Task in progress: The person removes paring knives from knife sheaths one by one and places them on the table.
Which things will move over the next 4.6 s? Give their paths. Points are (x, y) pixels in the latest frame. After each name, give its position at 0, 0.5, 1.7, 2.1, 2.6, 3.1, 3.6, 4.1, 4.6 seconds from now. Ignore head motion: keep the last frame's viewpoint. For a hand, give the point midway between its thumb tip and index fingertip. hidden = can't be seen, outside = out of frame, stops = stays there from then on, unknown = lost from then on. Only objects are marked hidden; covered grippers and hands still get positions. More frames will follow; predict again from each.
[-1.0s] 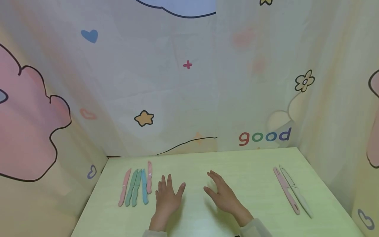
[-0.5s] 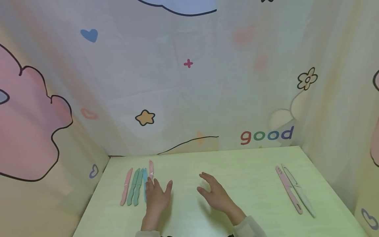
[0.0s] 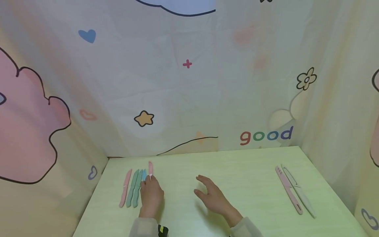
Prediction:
small pink paring knife: (150, 176) (150, 175) (154, 180) (155, 182) (155, 183) (166, 186) (179, 184) (190, 194) (200, 196)
small pink knife sheath: (150, 167) (150, 167) (152, 171) (153, 171) (154, 171) (164, 173) (176, 171) (186, 173) (196, 174)
left hand: (159, 178) (159, 179) (156, 177) (156, 177) (156, 178) (165, 178) (179, 181) (188, 174) (198, 173)
right hand: (196, 179) (188, 180) (164, 186) (163, 186) (164, 184) (169, 181) (179, 183) (188, 184) (198, 187)

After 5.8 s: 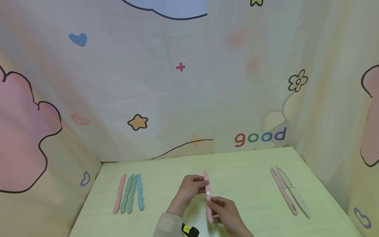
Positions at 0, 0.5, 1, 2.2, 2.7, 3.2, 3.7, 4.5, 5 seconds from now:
small pink paring knife: (209, 204) (209, 204) (209, 204) (208, 207) (208, 207) (207, 208) (207, 210) (206, 212) (207, 213)
right hand: (207, 195) (207, 195) (207, 195) (206, 198) (206, 198) (205, 199) (206, 202) (205, 206) (205, 208)

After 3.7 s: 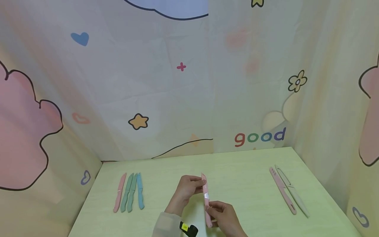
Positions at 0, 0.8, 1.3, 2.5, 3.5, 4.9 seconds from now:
small pink paring knife: (207, 209) (206, 211) (207, 212) (208, 215) (213, 210) (218, 198)
small pink knife sheath: (204, 183) (203, 182) (203, 182) (202, 180) (202, 187) (209, 199)
left hand: (205, 176) (204, 175) (204, 175) (202, 173) (203, 178) (210, 191)
right hand: (206, 201) (205, 205) (205, 207) (206, 211) (211, 205) (217, 195)

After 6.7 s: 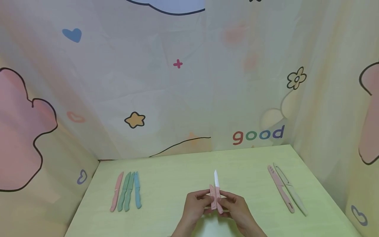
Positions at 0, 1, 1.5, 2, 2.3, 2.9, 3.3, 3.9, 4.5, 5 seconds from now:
small pink paring knife: (218, 192) (221, 182) (222, 176) (223, 173) (222, 171) (219, 169) stops
small pink knife sheath: (213, 197) (213, 184) (215, 178) (213, 171) (213, 170) stops
left hand: (213, 189) (213, 180) (213, 174) (213, 168) stops
right hand: (217, 190) (220, 182) (222, 176) (222, 172) (222, 171) (220, 168) stops

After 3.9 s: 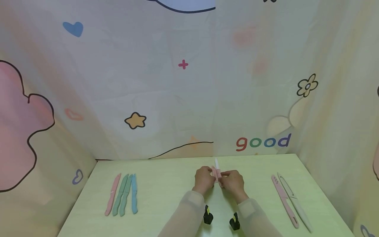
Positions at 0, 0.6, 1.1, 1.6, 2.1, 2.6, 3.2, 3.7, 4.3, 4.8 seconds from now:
large pink knife with handle hole: (288, 208) (288, 208) (288, 208) (288, 208) (288, 208) (288, 208) (286, 204) (284, 200) (284, 208) (282, 206)
left hand: (213, 170) (212, 171) (213, 173) (212, 173) (211, 175) (221, 181) (249, 196) (267, 199) (275, 199) (275, 198)
right hand: (220, 172) (221, 172) (221, 173) (221, 173) (223, 175) (231, 181) (260, 188) (278, 190) (280, 196) (278, 196)

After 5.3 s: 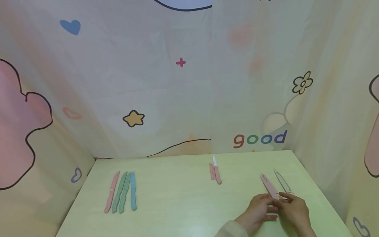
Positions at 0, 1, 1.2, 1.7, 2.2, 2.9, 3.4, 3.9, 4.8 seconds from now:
large pink knife with handle hole: (278, 202) (257, 211) (250, 212) (232, 216) (214, 215) (198, 219) stops
large pink slotted knife sheath: (268, 186) (247, 185) (244, 186) (229, 189) (211, 190) (195, 192) stops
left hand: (269, 192) (247, 183) (243, 183) (228, 183) (211, 184) (197, 186) stops
right hand: (273, 191) (250, 197) (243, 200) (227, 203) (209, 206) (194, 209) stops

